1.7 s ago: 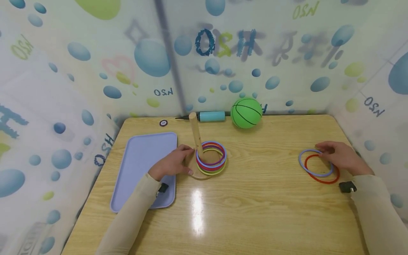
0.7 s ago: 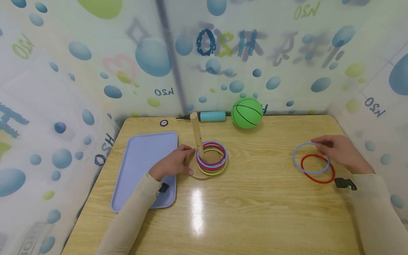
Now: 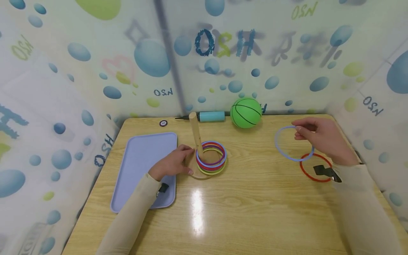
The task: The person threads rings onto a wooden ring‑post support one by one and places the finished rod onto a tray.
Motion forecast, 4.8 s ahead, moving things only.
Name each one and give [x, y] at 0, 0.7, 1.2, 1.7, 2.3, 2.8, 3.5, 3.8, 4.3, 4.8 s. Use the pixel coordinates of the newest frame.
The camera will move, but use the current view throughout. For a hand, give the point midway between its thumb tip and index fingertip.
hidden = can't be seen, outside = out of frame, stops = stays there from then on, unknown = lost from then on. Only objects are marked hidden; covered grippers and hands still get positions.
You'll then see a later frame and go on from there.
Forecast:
light blue plastic ring: [295, 143] [256, 129] [220, 120] [201, 121] [206, 136] [209, 147] [211, 154] stops
right hand: [291, 126] [250, 109] [215, 99] [196, 105] [201, 122] [207, 133] [212, 140] [215, 141] [230, 145] [249, 152]

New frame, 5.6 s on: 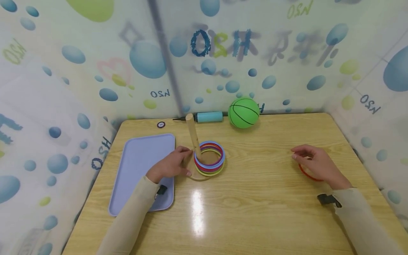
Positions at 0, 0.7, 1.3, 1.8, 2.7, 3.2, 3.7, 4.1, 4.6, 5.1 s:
red plastic ring: [315, 166] [315, 166] [311, 170] [302, 164] [285, 146] [272, 134] [252, 116] [221, 108] [198, 116] [201, 130]
right hand: [289, 154] [311, 149] [310, 157] [305, 152] [289, 133] [279, 120] [261, 102] [231, 94] [206, 104] [207, 120]

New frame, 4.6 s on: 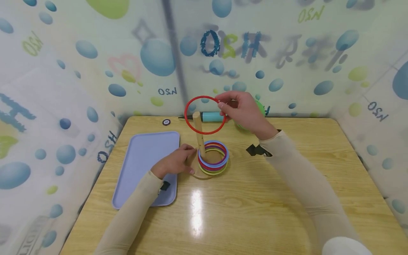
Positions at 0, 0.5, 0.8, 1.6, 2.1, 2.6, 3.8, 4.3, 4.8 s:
red plastic ring: [206, 115] [207, 129] [210, 137] [213, 151] stops
left hand: [192, 159] [192, 159] [192, 159] [192, 159] [192, 159] [192, 159] [168, 163] [141, 162] [128, 163]
right hand: [213, 103] [213, 119] [214, 127] [216, 139] [218, 141] [219, 143] [208, 140] [197, 141] [195, 144]

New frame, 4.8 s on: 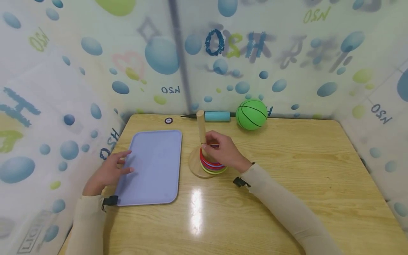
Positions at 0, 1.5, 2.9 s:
light blue plastic ring: [215, 154] [213, 152] [161, 152]
red plastic ring: [215, 153] [213, 150] [160, 149]
wooden ring post with stacked rings: [205, 152] [204, 148] [148, 145]
right hand: [198, 143] [196, 138] [134, 133]

